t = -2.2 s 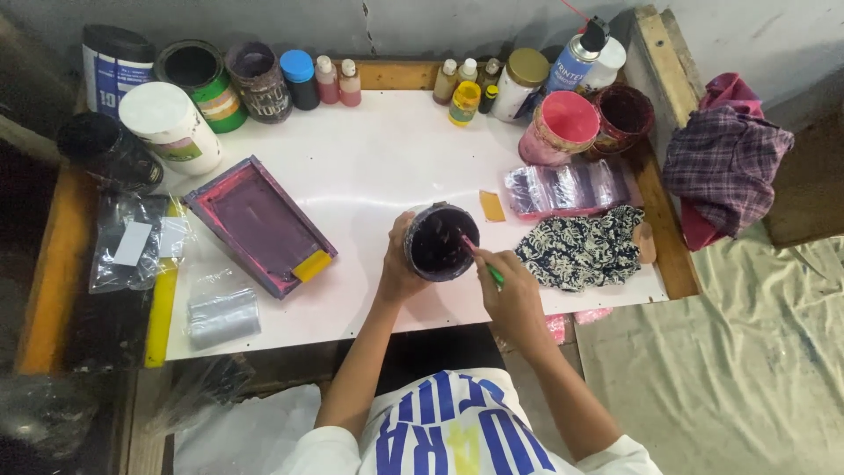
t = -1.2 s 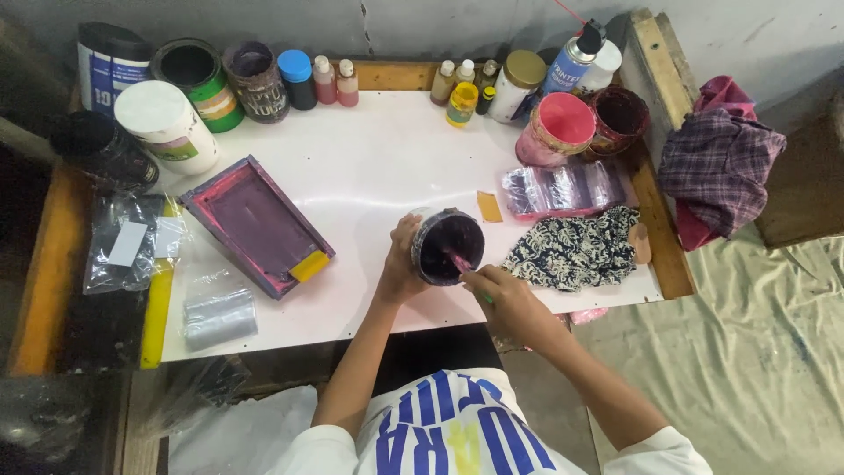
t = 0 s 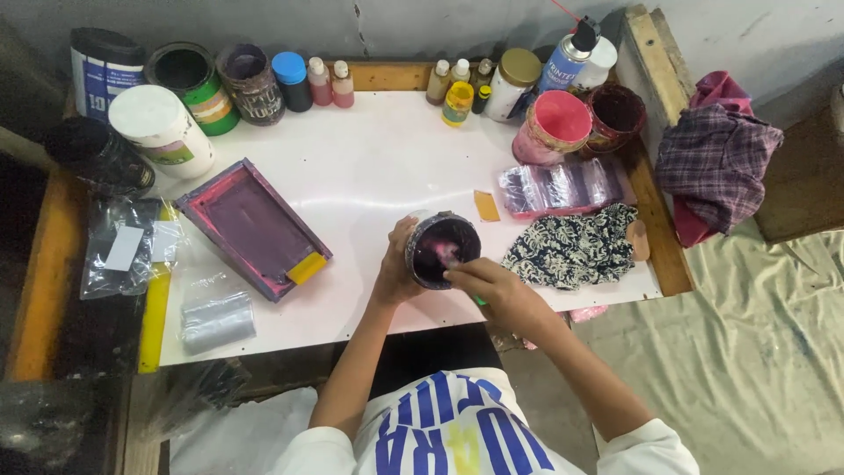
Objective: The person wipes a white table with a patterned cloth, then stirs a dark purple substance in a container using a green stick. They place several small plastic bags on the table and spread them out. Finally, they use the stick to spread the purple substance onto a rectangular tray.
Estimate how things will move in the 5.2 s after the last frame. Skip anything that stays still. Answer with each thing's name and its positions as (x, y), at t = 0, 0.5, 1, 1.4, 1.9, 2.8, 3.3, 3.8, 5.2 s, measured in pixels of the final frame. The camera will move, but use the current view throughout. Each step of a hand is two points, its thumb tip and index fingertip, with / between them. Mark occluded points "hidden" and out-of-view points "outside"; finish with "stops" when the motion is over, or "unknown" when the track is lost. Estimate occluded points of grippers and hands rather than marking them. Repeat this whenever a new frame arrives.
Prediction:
white container of dark purple paint: (442, 248) (443, 248) (444, 253) (447, 253) (449, 253) (443, 242) (431, 231) (439, 237) (405, 170)
green stirring stick: (463, 277) (482, 277) (483, 267) (478, 278) (487, 272) (480, 278) (456, 273) (493, 259) (435, 185)
left hand: (449, 265)/(418, 226) (447, 262)/(419, 225) (448, 265)/(423, 228) (448, 271)/(425, 231) (450, 269)/(428, 229) (445, 255)/(426, 226) (433, 241)/(418, 220) (438, 246)/(422, 223) (428, 194)/(370, 163)
right hand: (465, 284)/(447, 279) (485, 288)/(466, 281) (481, 275)/(469, 264) (478, 286)/(463, 279) (498, 283)/(477, 278) (490, 282)/(481, 275) (472, 287)/(464, 278) (489, 267)/(485, 259) (503, 284)/(519, 266)

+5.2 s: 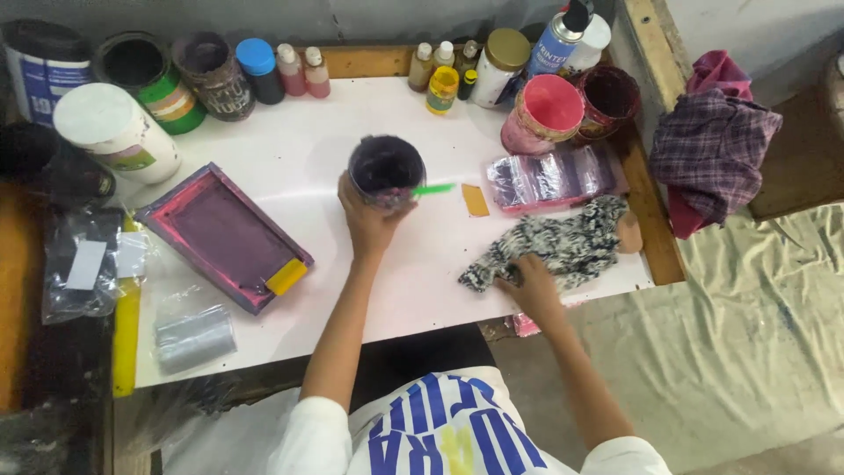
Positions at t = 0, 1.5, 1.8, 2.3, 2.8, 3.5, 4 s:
white container of dark purple paint: (386, 175) (348, 85) stops
green stirring stick: (419, 191) (385, 81) stops
black and white patterned cloth: (554, 247) (522, 257) (503, 262) (508, 265) (521, 258) (486, 284) (386, 238)
left hand: (413, 198)/(349, 167) (382, 221)/(364, 207) (381, 222)/(365, 208) (380, 222)/(369, 210) (380, 221)/(371, 210) (382, 221)/(375, 215) (350, 214)/(350, 223)
right hand: (495, 285)/(511, 265) (479, 272)/(471, 254) (472, 277)/(458, 258) (482, 293)/(469, 269) (484, 273)/(479, 265) (437, 309)/(431, 293) (351, 241)/(344, 222)

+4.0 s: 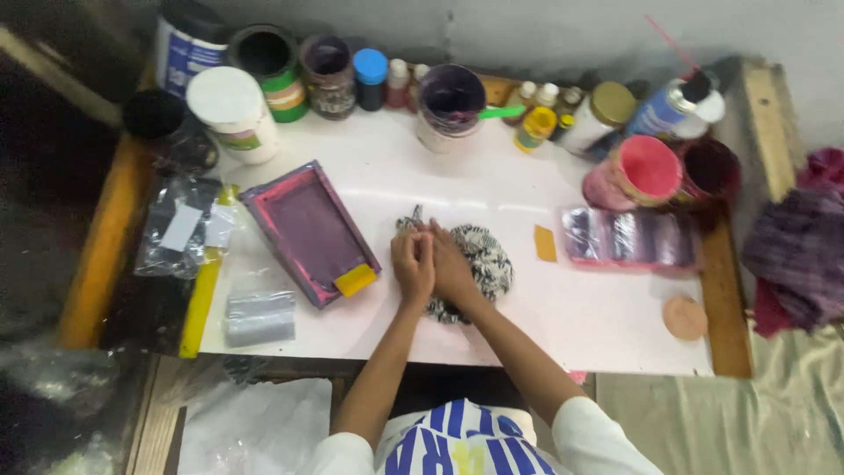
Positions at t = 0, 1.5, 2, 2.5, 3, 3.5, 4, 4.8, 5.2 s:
black and white patterned cloth: (462, 268) (499, 282) (506, 300) (555, 324) (642, 320) stops
stack of small clear plastic bags: (260, 318) (260, 318) (260, 318) (260, 318) (260, 318) (260, 318) (262, 319) (238, 315) (271, 330)
left hand: (428, 234)/(425, 243) (468, 253)/(464, 249) (472, 255)/(452, 272) (477, 262)/(449, 273) (467, 256)/(454, 266) (467, 307)/(453, 310) (307, 330)/(259, 331) (235, 355)/(233, 349) (224, 372)/(246, 374)
right hand: (418, 258)/(415, 238) (471, 259)/(472, 247) (470, 273)/(469, 269) (525, 301)/(538, 315) (636, 292)/(638, 296) (465, 314)/(463, 291) (387, 330)/(378, 322) stops

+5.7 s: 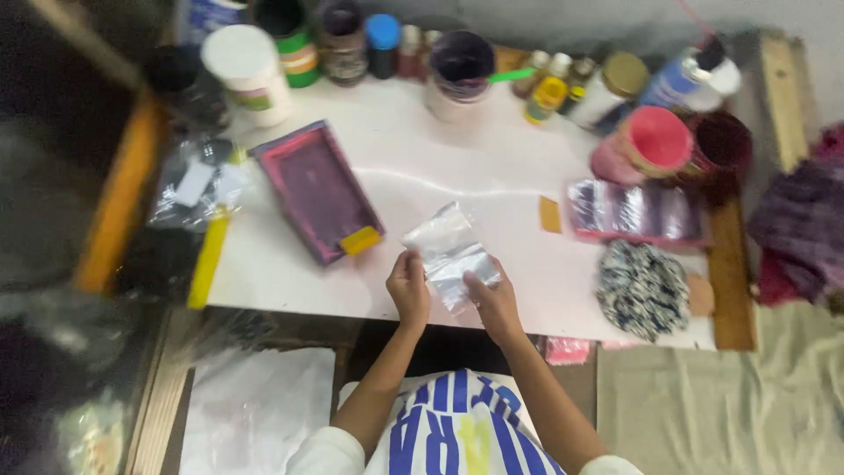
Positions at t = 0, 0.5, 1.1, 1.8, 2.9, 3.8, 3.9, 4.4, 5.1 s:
stack of small clear plastic bags: (451, 256) (466, 252) (479, 263) (490, 264) (489, 262) (487, 257) (481, 255) (469, 248) (480, 257)
left hand: (418, 258)/(426, 269) (480, 257)/(433, 238) (439, 250)/(419, 235) (481, 293)/(483, 271) (505, 289)/(503, 272) (458, 252)/(459, 249) (441, 246)/(440, 243) (441, 246)/(424, 243) (464, 271)/(464, 252)
right hand: (465, 273)/(477, 254) (493, 266)/(498, 245) (517, 272)/(516, 252) (539, 243)/(553, 233) (546, 265)/(556, 250) (524, 266)/(541, 244) (524, 268)/(535, 244) (519, 261)/(522, 252) (547, 274)/(551, 262)

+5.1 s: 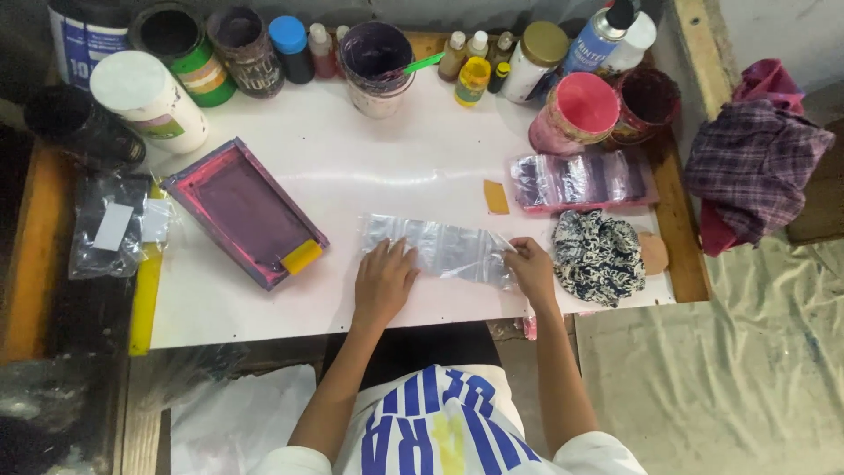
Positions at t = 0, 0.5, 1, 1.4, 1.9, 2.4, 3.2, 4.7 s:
left hand: (418, 270)/(416, 251) (452, 273)/(448, 259) (482, 281)/(482, 268) (483, 282)/(479, 266) (487, 281)/(474, 267) (460, 259)/(456, 251) (460, 260)/(455, 246) (458, 260)/(452, 245)
right hand: (502, 259)/(505, 246) (504, 242)/(526, 227) (505, 260)/(516, 261) (502, 262)/(514, 252) (472, 263)/(485, 252) (505, 267)/(521, 264) (499, 262)/(516, 257) (506, 258)/(509, 255)

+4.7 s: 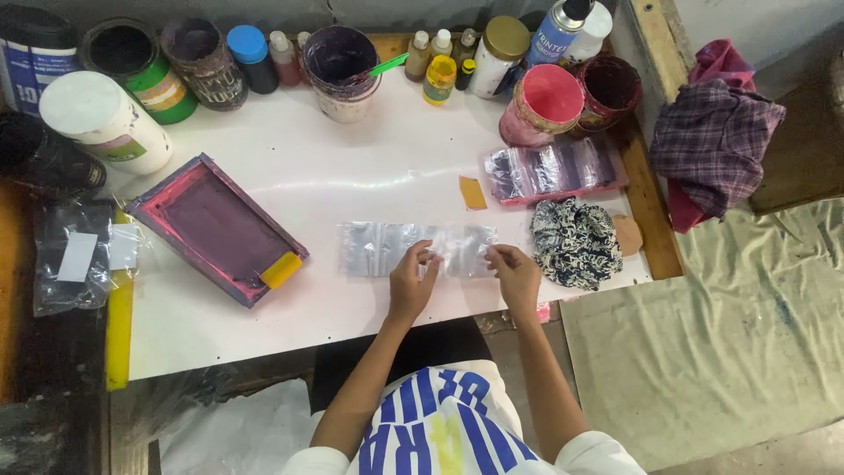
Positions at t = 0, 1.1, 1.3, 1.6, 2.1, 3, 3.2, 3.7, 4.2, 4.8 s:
left hand: (439, 258)/(432, 244) (460, 274)/(443, 249) (461, 273)/(445, 249) (451, 267)/(444, 250) (448, 263)/(441, 246) (462, 273)/(445, 247) (455, 269)/(445, 249) (441, 260)/(434, 246) (433, 257)/(430, 245) (469, 280)/(457, 252)
right hand: (486, 252)/(489, 248) (445, 259)/(453, 252) (453, 257)/(455, 252) (452, 251)/(454, 249) (485, 262)/(490, 258) (453, 257)/(468, 239) (447, 257)/(460, 240) (481, 251)/(489, 243) (491, 248)/(493, 244) (453, 246)/(459, 245)

